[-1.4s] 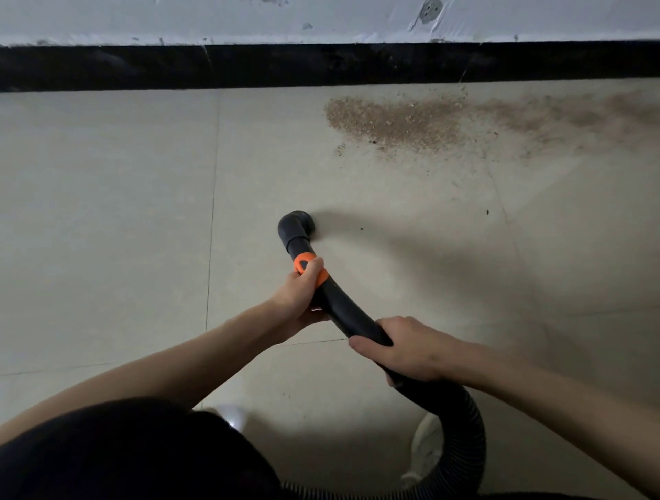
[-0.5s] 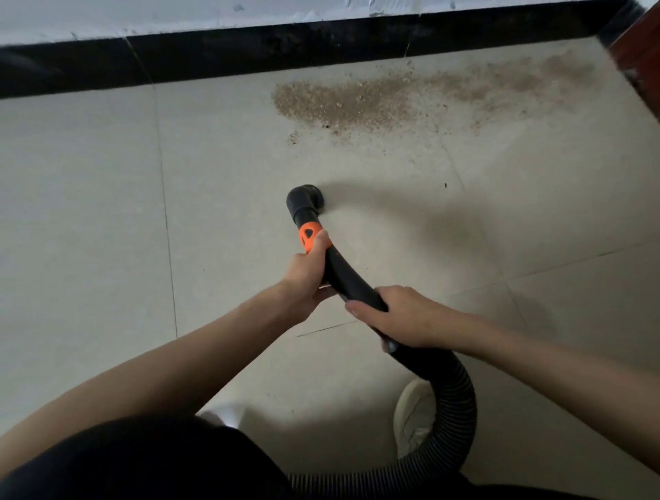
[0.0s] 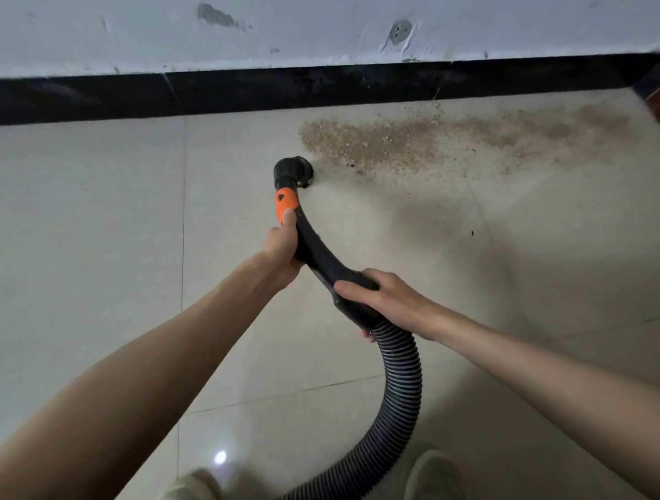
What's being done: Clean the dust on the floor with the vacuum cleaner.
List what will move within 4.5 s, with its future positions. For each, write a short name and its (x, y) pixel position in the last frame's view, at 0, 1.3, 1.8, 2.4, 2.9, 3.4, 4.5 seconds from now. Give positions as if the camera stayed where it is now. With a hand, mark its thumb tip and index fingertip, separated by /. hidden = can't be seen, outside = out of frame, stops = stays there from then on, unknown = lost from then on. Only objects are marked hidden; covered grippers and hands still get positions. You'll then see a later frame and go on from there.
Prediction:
black vacuum hose with orange-collared handle and brush nozzle: (309, 245) (356, 179) (401, 178) (431, 174) (394, 169) (329, 195) (391, 183)
left hand: (294, 207)/(303, 224) (341, 154)/(344, 173) (386, 149)/(384, 173) (428, 145)/(424, 166) (386, 129)/(383, 151) (303, 158)/(308, 183) (377, 144)/(373, 169)
right hand: (329, 286)/(346, 299) (380, 201)/(393, 218) (428, 197)/(433, 212) (440, 201)/(451, 213) (417, 204)/(422, 211) (358, 211)/(379, 223) (411, 203)/(425, 225)

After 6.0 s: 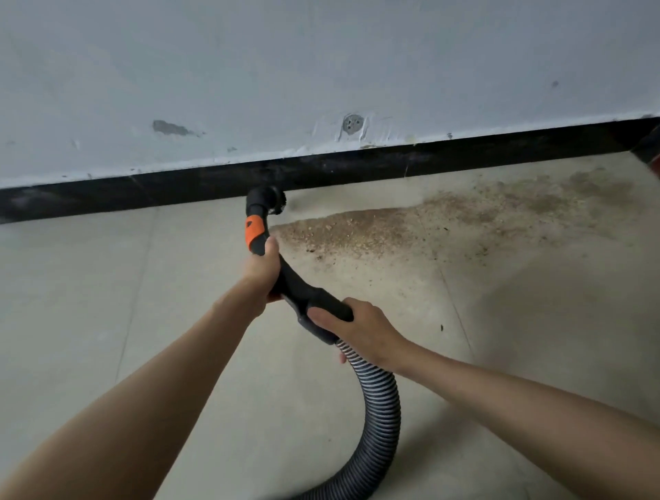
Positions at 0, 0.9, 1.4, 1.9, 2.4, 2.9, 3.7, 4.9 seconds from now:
black vacuum hose with orange-collared handle and brush nozzle: (291, 282) (293, 304) (331, 295) (378, 284) (409, 279) (360, 272) (291, 323) (410, 294)
left hand: (272, 238)/(275, 260) (281, 264)/(286, 285) (322, 252)/(323, 275) (369, 240)/(366, 263) (403, 233)/(401, 257) (352, 223)/(353, 248) (269, 276)/(281, 300) (394, 240)/(395, 268)
right hand: (307, 312)/(330, 327) (296, 331)/(326, 341) (331, 321)/(359, 335) (380, 307)/(398, 325) (410, 300)/(426, 316) (364, 295)/(377, 310) (297, 362)/(323, 372) (424, 324)/(431, 346)

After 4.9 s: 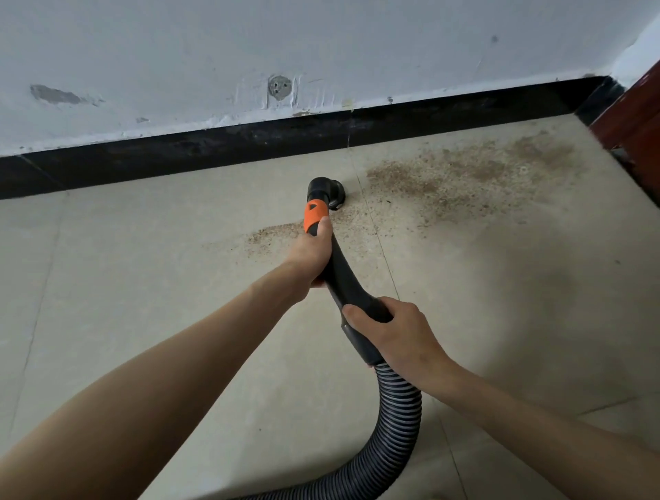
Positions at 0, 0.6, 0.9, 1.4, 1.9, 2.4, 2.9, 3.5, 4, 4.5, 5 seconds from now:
black vacuum hose with orange-collared handle and brush nozzle: (338, 274) (343, 269) (284, 276) (209, 342) (244, 345) (303, 332) (348, 310) (301, 316) (225, 376) (268, 352) (344, 324)
left hand: (324, 217)/(328, 246) (336, 215)/(340, 242) (264, 216)/(273, 245) (186, 294)/(197, 322) (226, 295)/(238, 321) (289, 278)/(296, 304) (342, 258)/(346, 287) (299, 254)/(303, 276) (206, 314)/(220, 336) (259, 289)/(269, 315) (336, 265)/(341, 295)
right hand: (343, 307)/(357, 327) (340, 296)/(351, 317) (287, 302)/(303, 324) (198, 367)/(245, 378) (235, 372)/(282, 391) (290, 356)/(326, 386) (336, 329)/(358, 360) (296, 350)/(326, 370) (214, 404)/(257, 407) (256, 381)/(293, 400) (333, 346)/(357, 367)

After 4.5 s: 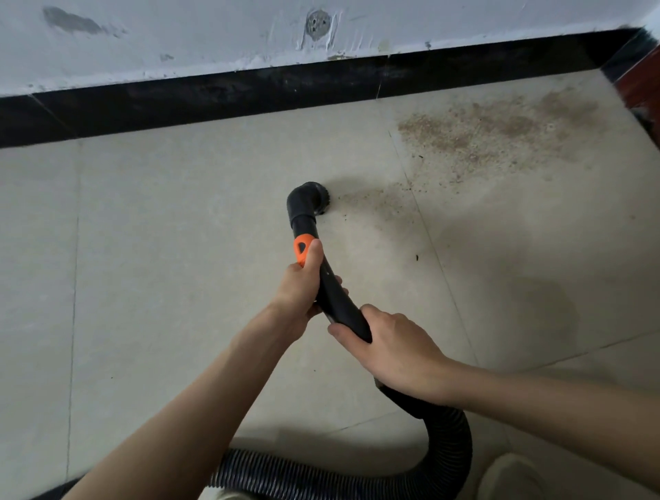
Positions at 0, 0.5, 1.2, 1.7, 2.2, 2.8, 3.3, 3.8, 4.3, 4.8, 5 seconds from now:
black vacuum hose with orange-collared handle and brush nozzle: (333, 297) (400, 271) (361, 297) (356, 328) (420, 302) (373, 317) (371, 348) (430, 318) (382, 355) (433, 356) (450, 359)
left hand: (317, 239)/(326, 264) (388, 216)/(391, 245) (340, 235)/(346, 261) (333, 269)/(342, 292) (412, 242)/(411, 269) (350, 252)/(356, 274) (344, 275)/(349, 301) (423, 249)/(419, 275) (345, 272)/(358, 302) (417, 276)/(418, 305) (434, 272)/(433, 301)
right hand: (329, 322)/(364, 338) (397, 289)/(415, 309) (361, 323)/(384, 335) (353, 359)/(373, 364) (413, 328)/(425, 339) (374, 352)/(392, 360) (376, 378)/(397, 393) (428, 343)/(439, 367) (385, 387)/(407, 401) (435, 389)/(445, 411) (456, 401)/(462, 422)

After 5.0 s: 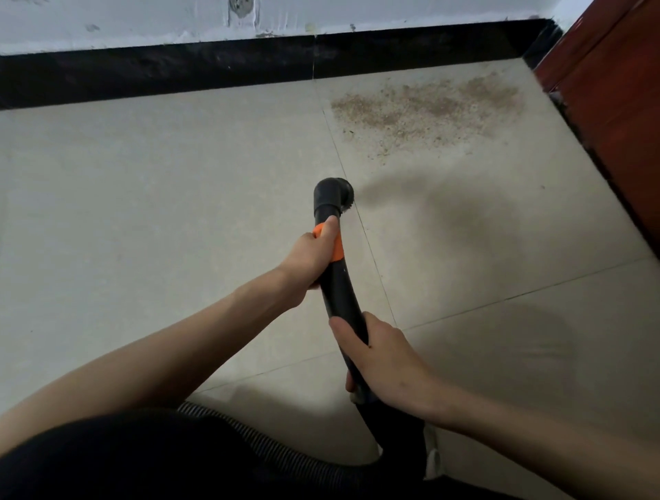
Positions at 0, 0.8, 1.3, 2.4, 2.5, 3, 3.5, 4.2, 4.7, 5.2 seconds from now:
black vacuum hose with orange-collared handle and brush nozzle: (339, 292) (362, 306) (368, 341) (285, 295) (288, 264) (279, 179) (273, 178) (276, 143) (318, 140) (333, 151)
left hand: (332, 219)/(336, 248) (367, 242)/(363, 261) (379, 270)/(374, 288) (249, 235)/(265, 249) (249, 202)/(263, 216) (241, 95)/(261, 124) (268, 120)/(275, 148) (260, 72)/(280, 114) (304, 86)/(318, 127) (325, 98)/(330, 135)
right hand: (328, 318)/(342, 343) (350, 324)/(356, 354) (361, 373)/(362, 386) (288, 301)/(293, 337) (297, 286)/(301, 330) (298, 256)/(312, 239) (278, 204)/(292, 237) (268, 183)/(294, 188) (320, 167)/(334, 179) (333, 177)/(341, 186)

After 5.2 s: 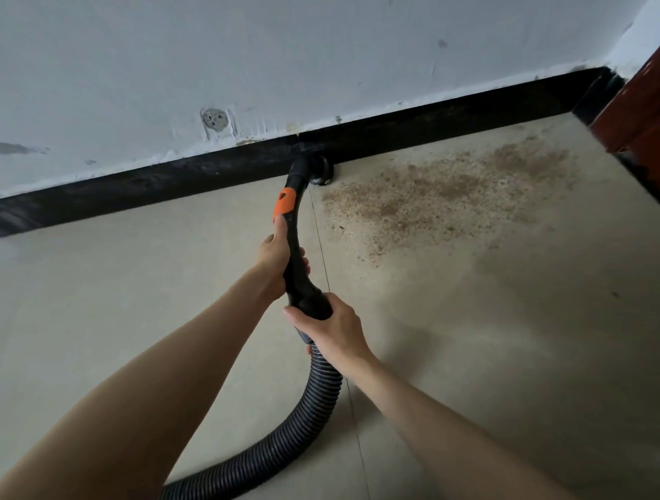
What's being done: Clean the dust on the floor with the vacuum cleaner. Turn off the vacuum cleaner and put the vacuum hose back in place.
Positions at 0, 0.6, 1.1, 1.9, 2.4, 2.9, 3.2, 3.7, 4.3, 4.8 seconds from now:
black vacuum hose with orange-collared handle and brush nozzle: (296, 270) (321, 257) (235, 237) hidden hidden hidden hidden hidden hidden hidden
left hand: (287, 210)/(302, 244) (322, 200)/(330, 230) (223, 185)/(241, 202) unknown
right hand: (285, 310)/(303, 314) (303, 300)/(318, 304) (283, 211)/(278, 234) unknown

